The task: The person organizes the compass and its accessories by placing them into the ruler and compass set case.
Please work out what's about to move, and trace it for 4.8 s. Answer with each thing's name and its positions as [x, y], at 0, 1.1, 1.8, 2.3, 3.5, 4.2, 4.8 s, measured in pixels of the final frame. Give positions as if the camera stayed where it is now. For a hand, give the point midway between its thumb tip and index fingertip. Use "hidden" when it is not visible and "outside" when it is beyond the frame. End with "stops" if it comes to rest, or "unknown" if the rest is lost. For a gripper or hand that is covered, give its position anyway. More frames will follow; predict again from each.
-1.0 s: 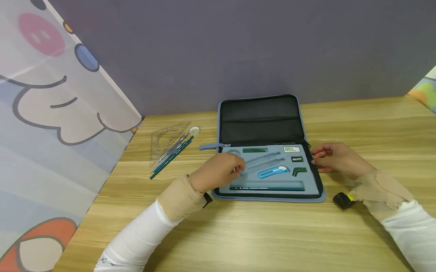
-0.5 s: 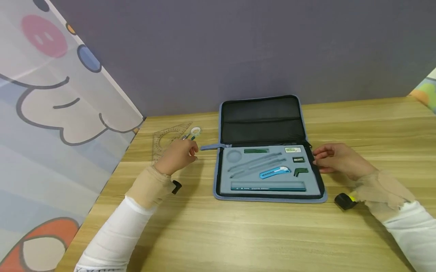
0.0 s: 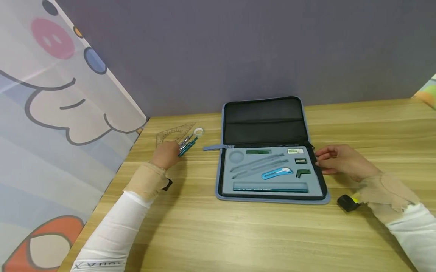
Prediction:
green wooden pencil: [183, 153] [180, 159] [201, 157] [232, 170] [273, 186] stops
left hand: [176, 159] [173, 163] [196, 160] [228, 172] [268, 190] [268, 191] [272, 189]

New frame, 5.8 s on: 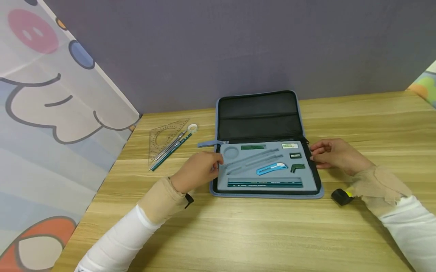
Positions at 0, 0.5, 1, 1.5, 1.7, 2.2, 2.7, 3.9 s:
green wooden pencil: [172, 152] [172, 152] [172, 151] [173, 151] [173, 150] [175, 151] [177, 152] [218, 160]
left hand: [218, 168] [182, 156] [164, 157] [165, 156] [166, 155] [168, 154] [169, 155] [210, 162]

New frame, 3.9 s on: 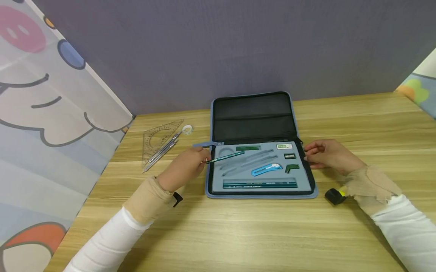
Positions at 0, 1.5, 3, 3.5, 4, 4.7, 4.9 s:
green wooden pencil: [213, 161] [260, 180] stops
left hand: [205, 164] [249, 182] [256, 182] [252, 178] [226, 158] [196, 137] [192, 135]

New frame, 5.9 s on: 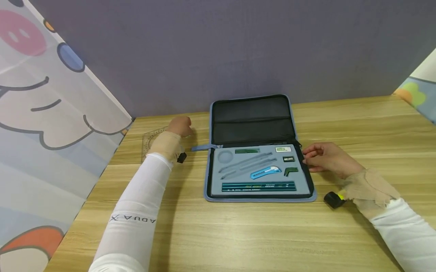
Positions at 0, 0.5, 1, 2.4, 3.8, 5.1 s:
small white tape roll: hidden hidden hidden [207, 131] [234, 156] [229, 155]

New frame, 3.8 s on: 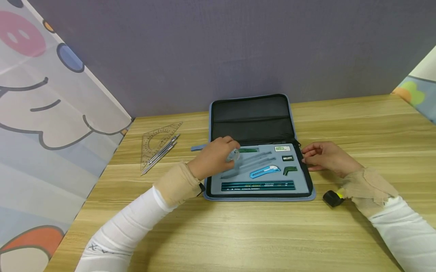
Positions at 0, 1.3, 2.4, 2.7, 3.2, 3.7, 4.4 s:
left hand: [236, 156] [230, 156] [230, 159] [228, 159] [197, 150] [165, 152] [156, 160]

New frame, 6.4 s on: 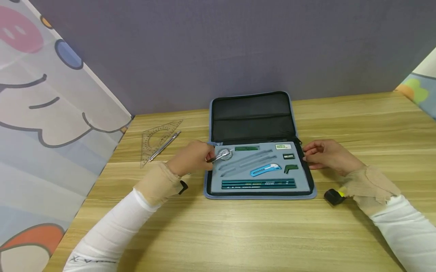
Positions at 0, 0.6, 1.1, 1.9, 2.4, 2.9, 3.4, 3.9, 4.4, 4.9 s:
silver metal compass: [212, 160] [241, 167] [253, 164] [255, 164] [254, 165] [254, 165] [253, 165] [253, 166] [253, 166] [248, 166]
left hand: [208, 165] [233, 172] [244, 167] [248, 165] [249, 168] [251, 166] [252, 167] [252, 166] [251, 165] [245, 160]

